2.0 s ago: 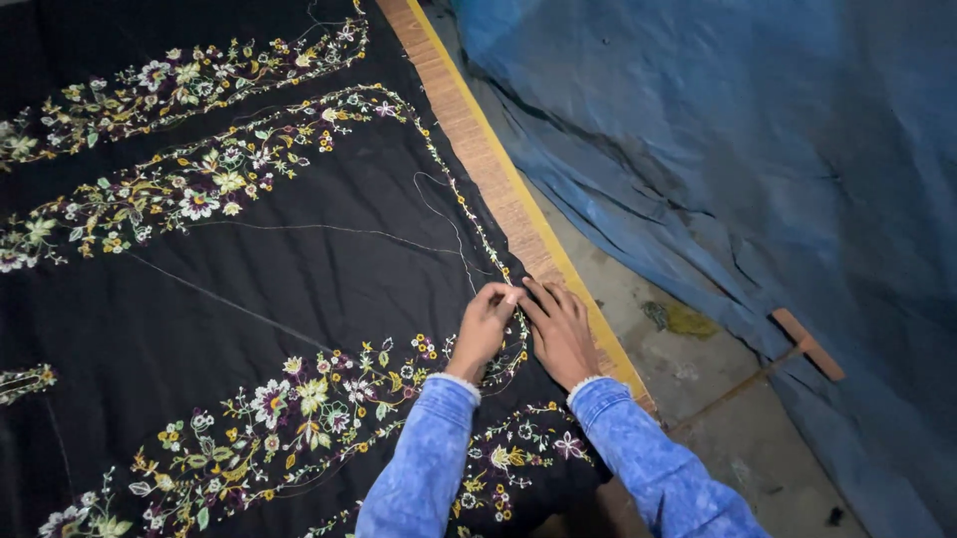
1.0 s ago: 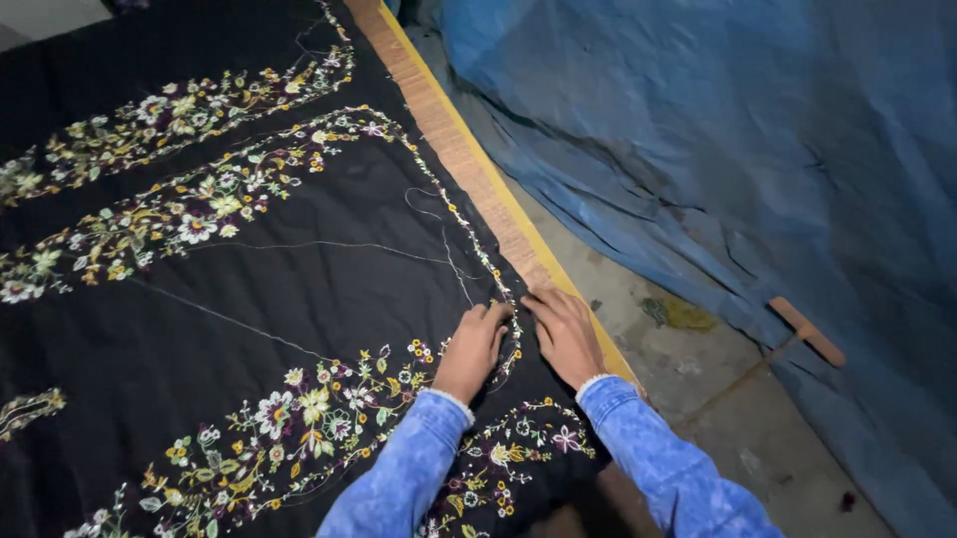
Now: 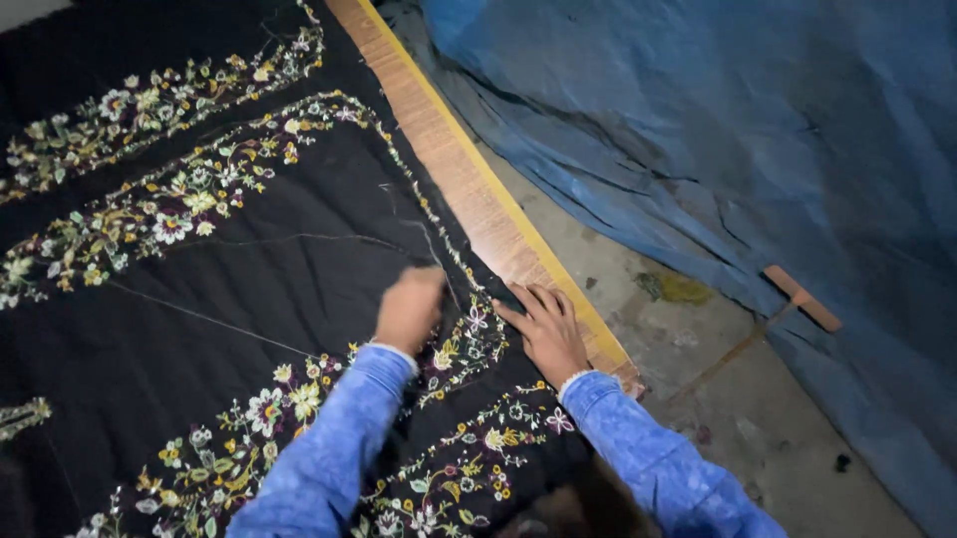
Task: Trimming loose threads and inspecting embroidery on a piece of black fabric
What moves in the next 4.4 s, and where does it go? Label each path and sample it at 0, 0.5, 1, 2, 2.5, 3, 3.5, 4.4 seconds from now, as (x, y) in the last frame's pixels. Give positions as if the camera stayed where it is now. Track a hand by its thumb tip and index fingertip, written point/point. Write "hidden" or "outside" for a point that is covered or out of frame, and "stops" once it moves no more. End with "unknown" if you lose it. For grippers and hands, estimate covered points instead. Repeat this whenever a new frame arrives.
left hand: (432, 295)/(435, 291) (463, 289)/(455, 277) (471, 290)/(473, 291) (509, 337)/(499, 318) (493, 331)/(500, 334) (500, 340)/(506, 344) (499, 342)/(499, 344) (486, 371)/(472, 374)
right hand: (527, 319)/(495, 310) (525, 328)/(498, 307) (512, 301)/(484, 277) (531, 315)/(503, 293) (525, 338)/(500, 317) (521, 336)/(496, 324) (519, 338)/(495, 330) (519, 343)/(502, 318)

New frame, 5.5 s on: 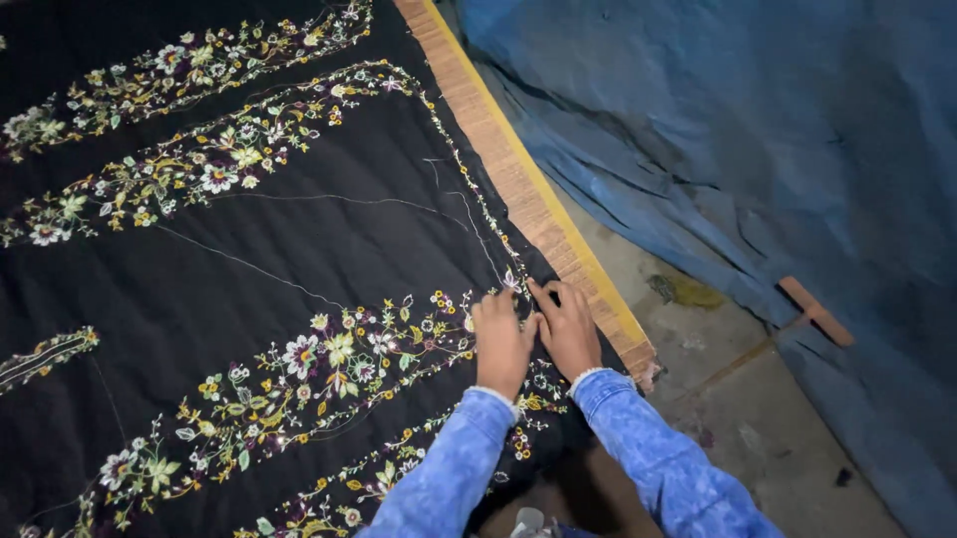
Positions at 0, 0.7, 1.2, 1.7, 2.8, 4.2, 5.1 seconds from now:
left hand: (539, 317)/(514, 296) (520, 313)/(530, 310) (532, 318)/(537, 322) (503, 316)/(516, 312) (512, 309)/(498, 293) (517, 290)/(526, 300) (502, 283)/(511, 275)

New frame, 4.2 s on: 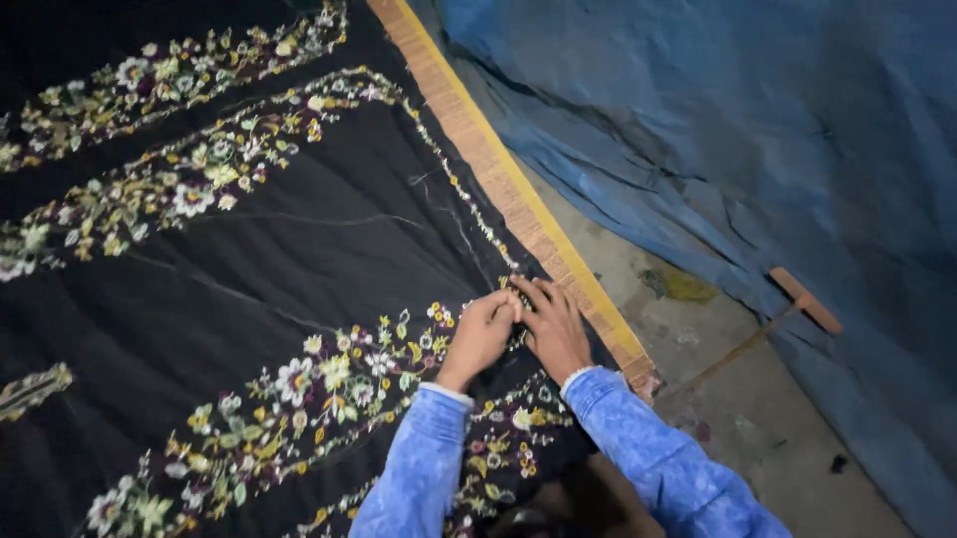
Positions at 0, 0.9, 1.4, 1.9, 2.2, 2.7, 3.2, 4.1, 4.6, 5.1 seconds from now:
long wavy pale thread: (323, 220) (323, 220) (323, 220) (323, 220) (323, 220) (330, 216) (321, 243) (305, 252) stops
left hand: (511, 307)/(521, 317) (496, 298)/(504, 289) (490, 328)/(485, 323) (499, 343)/(509, 358) (484, 280)/(487, 287) (489, 268)/(488, 260) (496, 261)/(488, 273) (445, 203)/(439, 206) (460, 190)/(443, 186) (438, 161)/(440, 165)
right hand: (528, 330)/(516, 315) (533, 322)/(506, 297) (536, 319)/(501, 294) (535, 317)/(502, 299) (534, 317)/(501, 297) (541, 312)/(504, 289) (513, 277)/(492, 253) (512, 273)/(494, 249) (474, 178)/(451, 150) (473, 198)/(438, 152)

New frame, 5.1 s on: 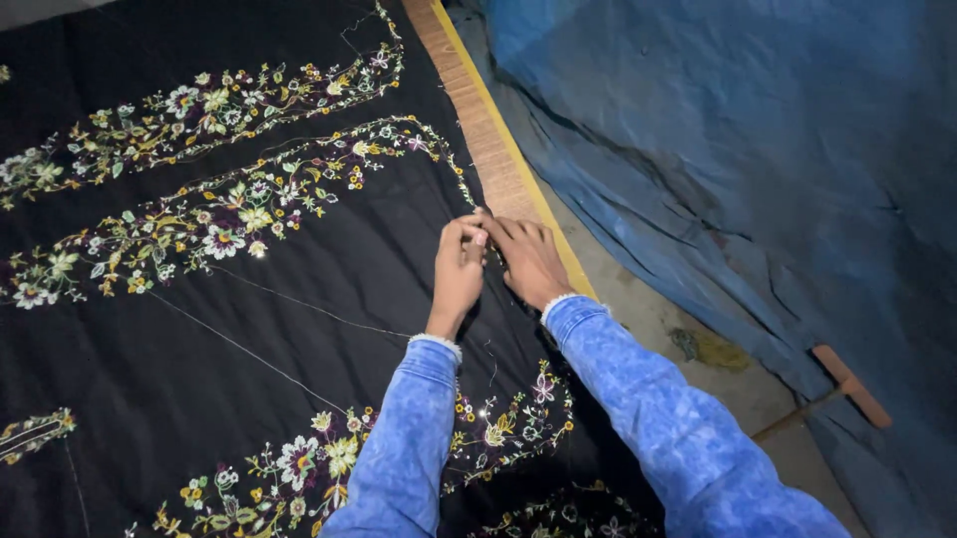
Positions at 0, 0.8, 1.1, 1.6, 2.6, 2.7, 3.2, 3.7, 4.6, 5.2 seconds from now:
long white loose thread: (247, 351) (247, 351) (247, 351) (247, 351) (247, 351) (247, 351) (229, 377) (263, 395) (204, 373) (154, 382)
left hand: (481, 234)/(482, 238) (315, 394)/(314, 367) (289, 455)/(284, 472) outside outside outside (295, 528)/(303, 523) outside (92, 512)/(100, 522) (26, 488)/(46, 490)
right hand: (512, 271)/(481, 220) (478, 271)/(457, 232) (393, 344)/(360, 319) outside/(306, 519) (420, 502)/(391, 470) (427, 498)/(402, 465) (415, 484)/(412, 456) (310, 469)/(267, 453) (231, 390)/(221, 373) (183, 308)/(126, 280)

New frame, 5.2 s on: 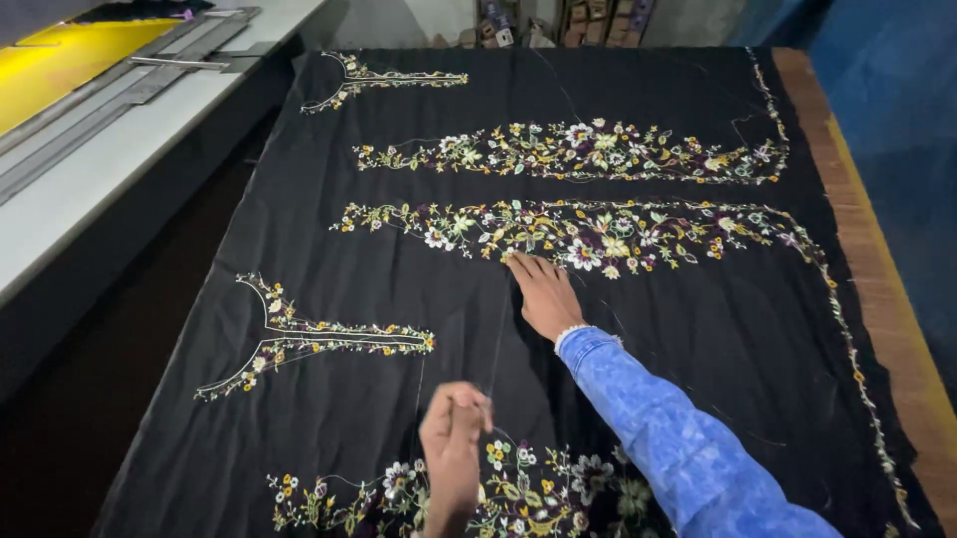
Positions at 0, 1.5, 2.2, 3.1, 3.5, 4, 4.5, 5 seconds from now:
black fabric with floral embroidery: (546, 351) (546, 351) (546, 351) (546, 351) (546, 351) (568, 343) (562, 343) (575, 347)
long white loose thread: (496, 347) (600, 464) (777, 475) hidden hidden hidden hidden hidden
left hand: (469, 397)/(480, 406) (557, 465)/(550, 489) outside outside outside outside outside outside
right hand: (530, 296)/(509, 257) outside outside outside outside outside outside outside

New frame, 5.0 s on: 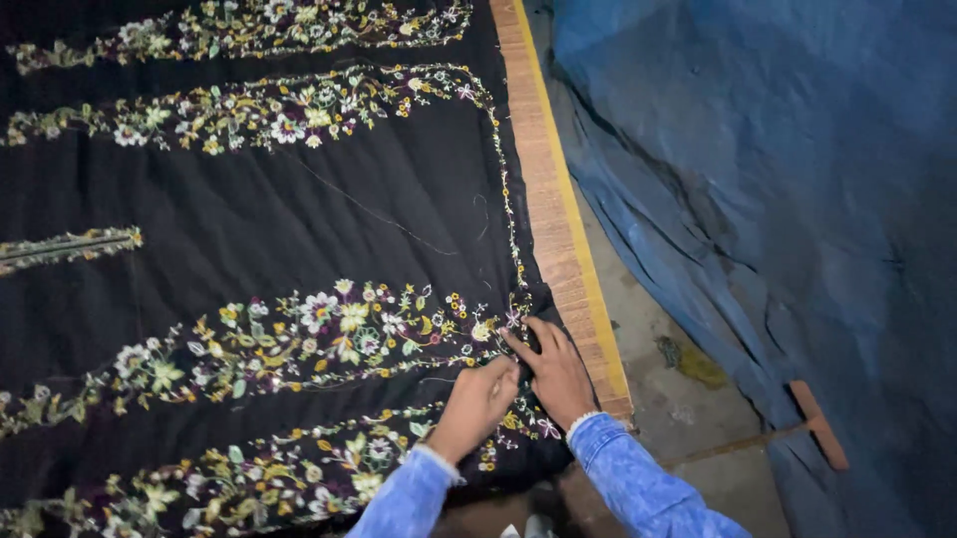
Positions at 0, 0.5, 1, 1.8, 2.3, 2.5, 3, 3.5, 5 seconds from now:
left hand: (513, 379)/(514, 386) (540, 371)/(518, 366) (530, 353)/(533, 354) (490, 341)/(499, 345) (523, 349)/(517, 345) (522, 355)/(523, 354) (527, 354)/(523, 360) (527, 377)/(519, 346) (493, 341)/(494, 339)
right hand: (541, 372)/(503, 331) (550, 346)/(544, 320) (550, 348)/(544, 321) (557, 356)/(541, 328) (556, 357)/(540, 325) (554, 355)/(539, 325) (549, 360)/(522, 329) (549, 360)/(524, 325) (515, 368)/(500, 335)

